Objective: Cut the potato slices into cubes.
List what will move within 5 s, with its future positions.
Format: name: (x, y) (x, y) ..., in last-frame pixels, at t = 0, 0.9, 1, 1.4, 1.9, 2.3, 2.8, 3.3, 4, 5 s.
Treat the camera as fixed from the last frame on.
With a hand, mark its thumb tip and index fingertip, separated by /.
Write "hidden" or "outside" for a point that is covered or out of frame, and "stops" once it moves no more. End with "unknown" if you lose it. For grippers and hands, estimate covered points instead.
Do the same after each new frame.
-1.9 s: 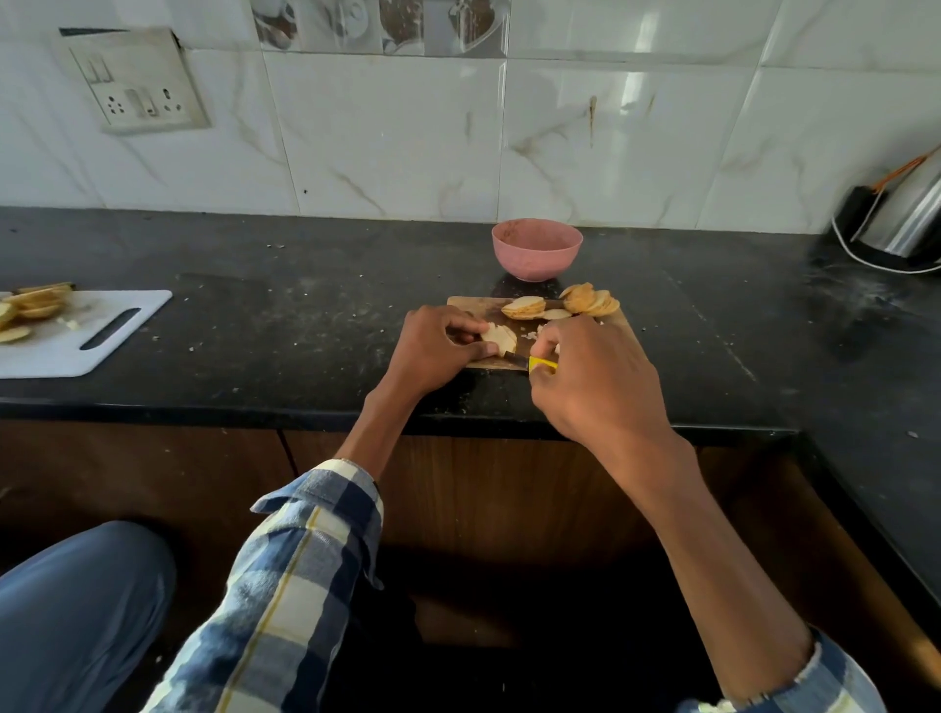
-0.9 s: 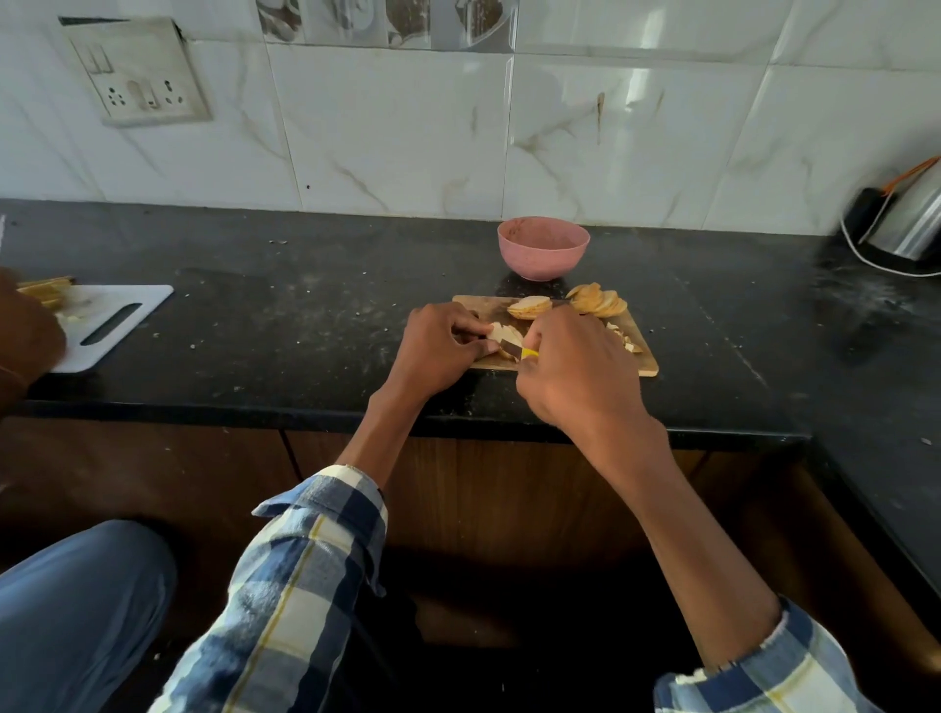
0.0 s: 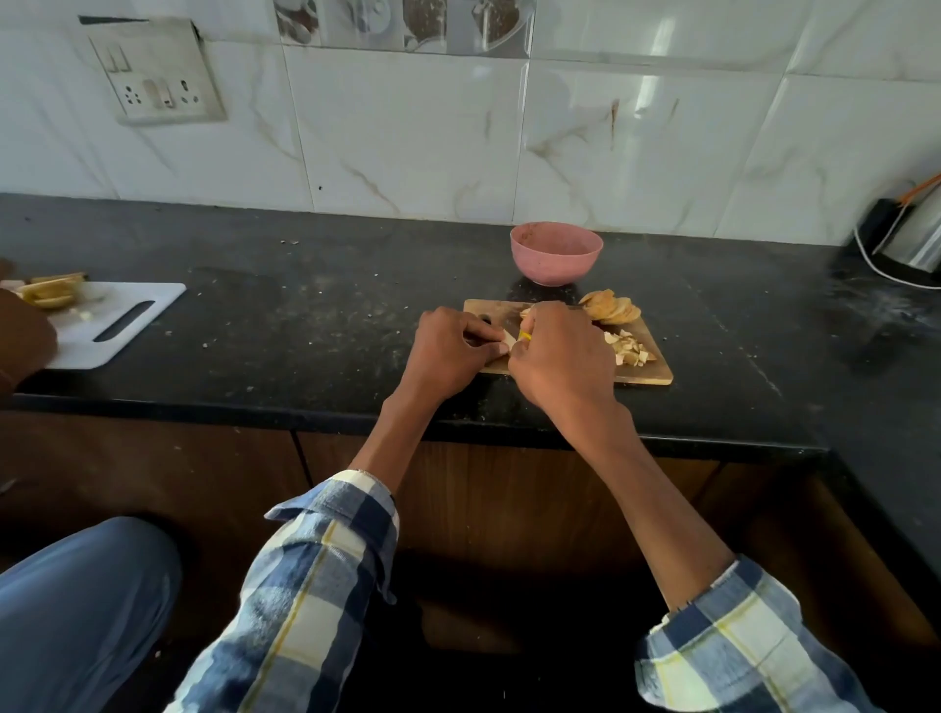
yellow-handled knife: (523, 337) (528, 371) (529, 376) (566, 348) (592, 347) (583, 366) (574, 362) (563, 383) (557, 372) (557, 376)
left hand: (499, 348)/(498, 336) (502, 346)/(502, 337) (502, 346)/(502, 337) (500, 353)/(529, 324) (518, 356)/(537, 337) (527, 355)/(525, 326) stops
right hand: (509, 339)/(527, 322) (520, 379)/(533, 348) (519, 384)/(534, 353) (566, 351)/(574, 332) (589, 355)/(601, 333) (580, 371)/(590, 358) (572, 366)/(580, 351) (556, 394)/(562, 366) (551, 378)/(557, 361) (549, 381)/(556, 366)

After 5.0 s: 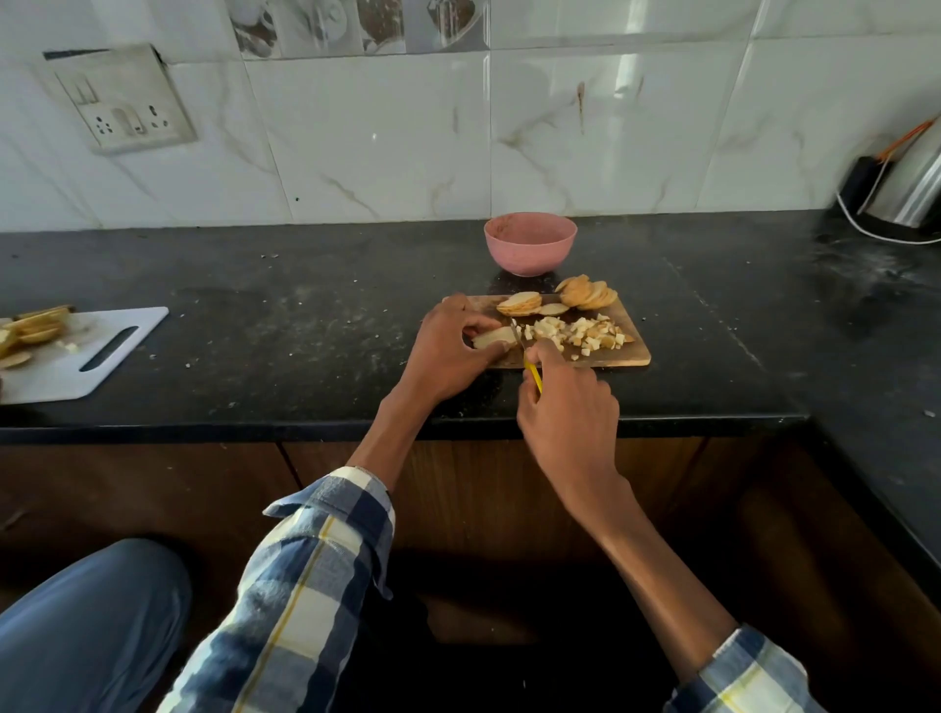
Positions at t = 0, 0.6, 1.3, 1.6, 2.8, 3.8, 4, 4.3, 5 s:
right hand: (523, 372)/(528, 356) (530, 380)/(538, 360) (518, 391)/(524, 355) (536, 373)/(544, 353) (519, 367)/(522, 345) (530, 370)/(538, 354) (524, 367)/(531, 354) stops

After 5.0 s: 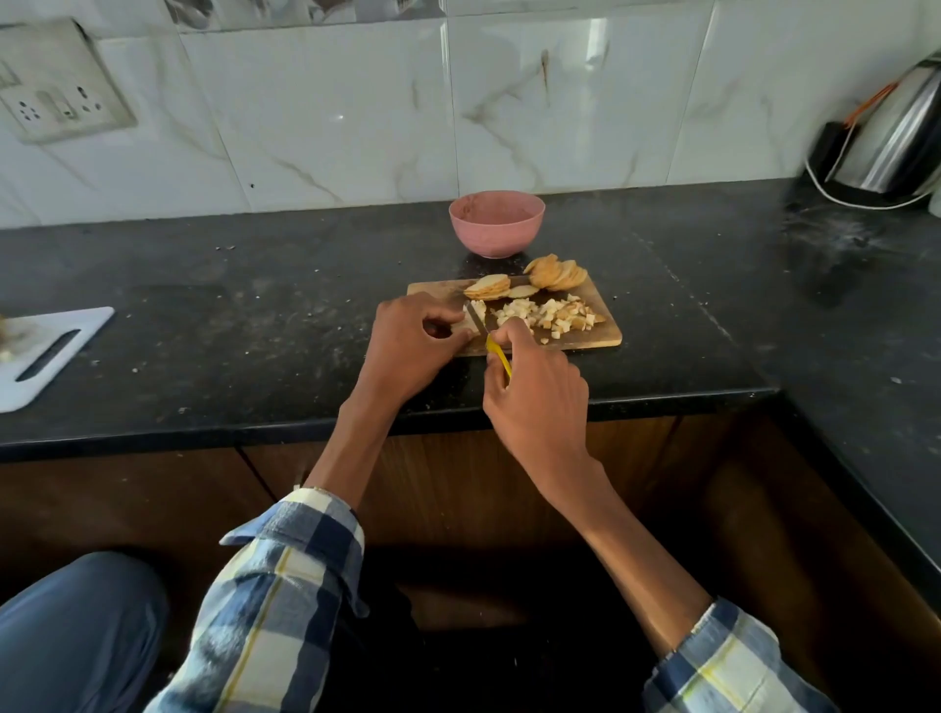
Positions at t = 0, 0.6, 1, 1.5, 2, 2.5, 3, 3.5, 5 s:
right hand: (488, 356)/(494, 341) (480, 370)/(487, 335) (498, 354)/(506, 335) (496, 342)/(505, 326) (472, 361)/(482, 344) (478, 361)/(484, 342) (473, 370)/(478, 337) (480, 358)/(490, 338) (476, 363)/(480, 343)

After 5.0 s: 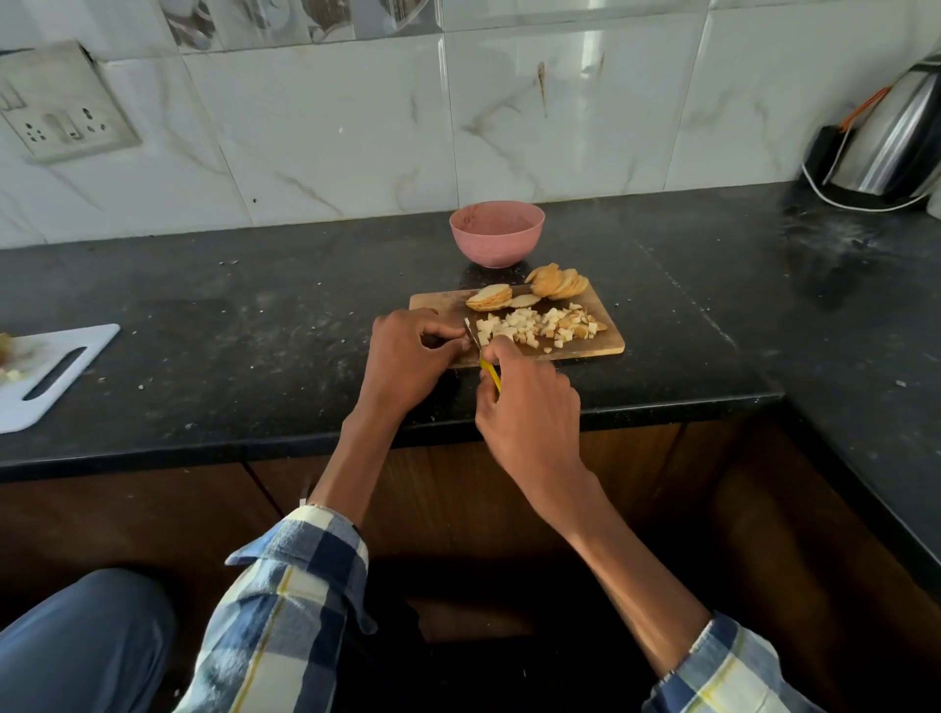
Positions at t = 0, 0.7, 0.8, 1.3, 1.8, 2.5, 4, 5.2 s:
yellow-handled knife: (485, 363) (490, 358) (488, 357) (478, 357) (483, 357) (525, 352) (585, 257) (564, 250)
left hand: (464, 338)/(464, 328) (464, 335)/(465, 326) (462, 337)/(464, 321) (455, 338)/(461, 331) (450, 334)/(451, 305) (485, 343)/(488, 320) (500, 353)/(480, 313) (508, 311)/(515, 299)
right hand: (480, 373)/(483, 353) (485, 371)/(491, 351) (484, 371)/(491, 353) (473, 370)/(473, 348) (480, 371)/(487, 356) (539, 355)/(535, 334) (601, 268)/(600, 281) (576, 262)/(578, 268)

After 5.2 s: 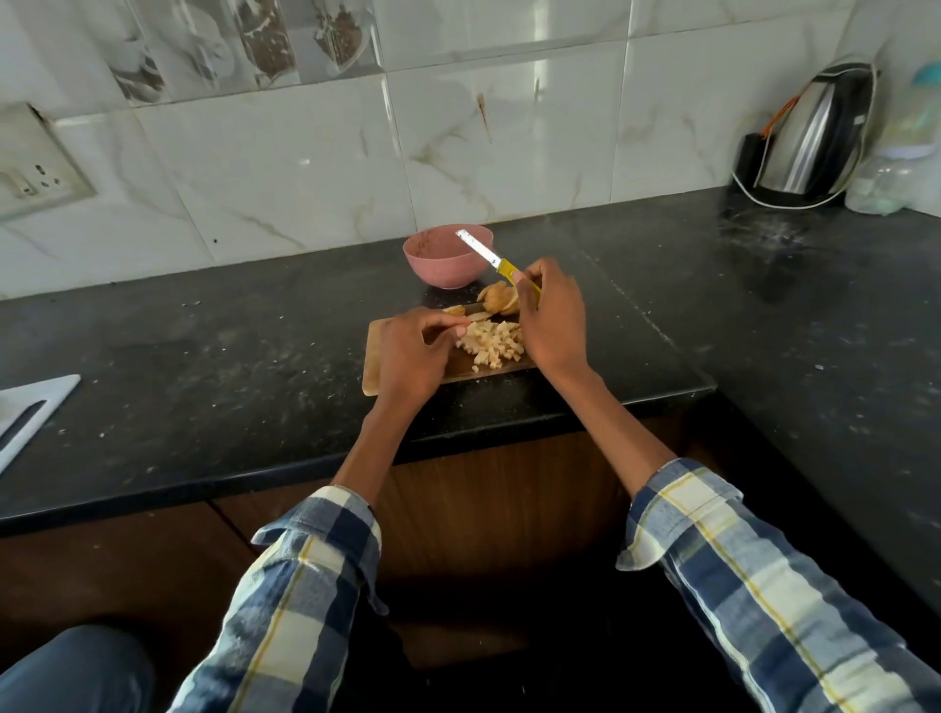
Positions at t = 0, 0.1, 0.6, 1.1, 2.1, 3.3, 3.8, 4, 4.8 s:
yellow-handled knife: (507, 269) (506, 269) (510, 273) (508, 274) (451, 325) (446, 359) (429, 355) (448, 375) (429, 364)
potato slice: (454, 310) (454, 310) (454, 310) (439, 302) (421, 354) stops
left hand: (459, 330)/(465, 319) (453, 330)/(463, 316) (460, 305)/(451, 307) (430, 294)/(436, 301) (411, 355)/(411, 339) (412, 361)/(405, 345) stops
right hand: (519, 279)/(522, 284) (518, 280)/(522, 284) (523, 284)/(527, 288) (522, 284)/(527, 289) (462, 324)/(455, 309) (447, 364)/(449, 347) (430, 358)/(439, 346) (442, 372)/(450, 349) (428, 364)/(438, 347)

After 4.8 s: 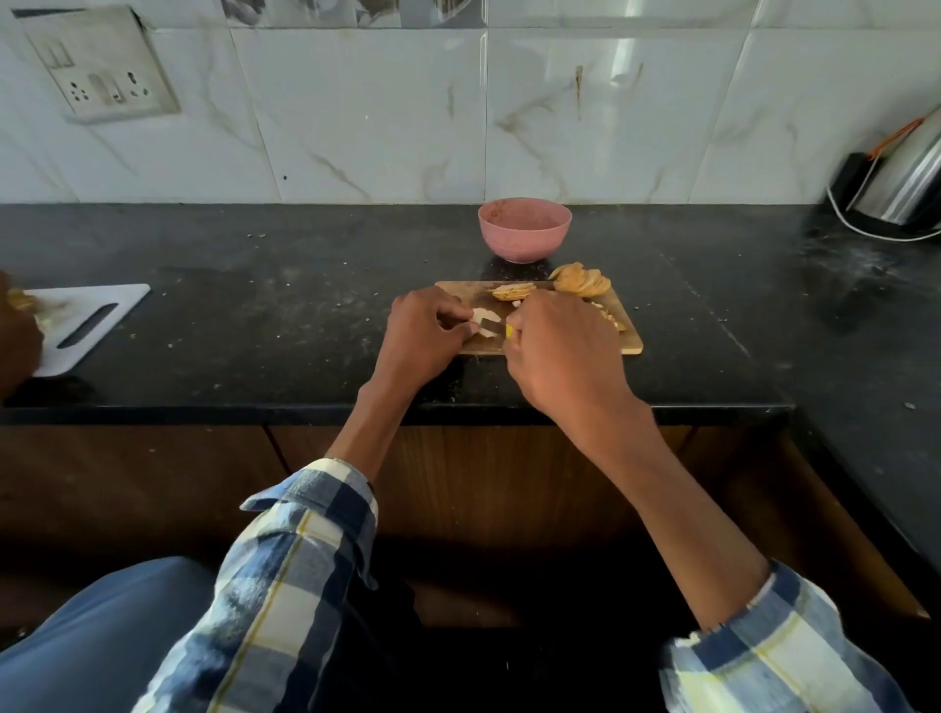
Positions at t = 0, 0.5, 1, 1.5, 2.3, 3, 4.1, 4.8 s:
yellow-handled knife: (507, 331) (495, 309) (506, 337) (544, 318) (542, 326) (544, 342) (539, 363) (505, 347)
left hand: (472, 326)/(470, 315) (466, 323)/(470, 315) (467, 323)/(471, 317) (468, 333)/(501, 315) (494, 327)/(490, 310) (486, 327)/(480, 322) (490, 327)/(484, 319) (481, 332)/(480, 334)
right hand: (508, 330)/(518, 316) (499, 308)/(503, 305) (504, 335)/(514, 322) (550, 310)/(548, 313) (544, 323)/(544, 324) (544, 338)/(552, 332) (535, 372)/(537, 343) (506, 377)/(508, 347)

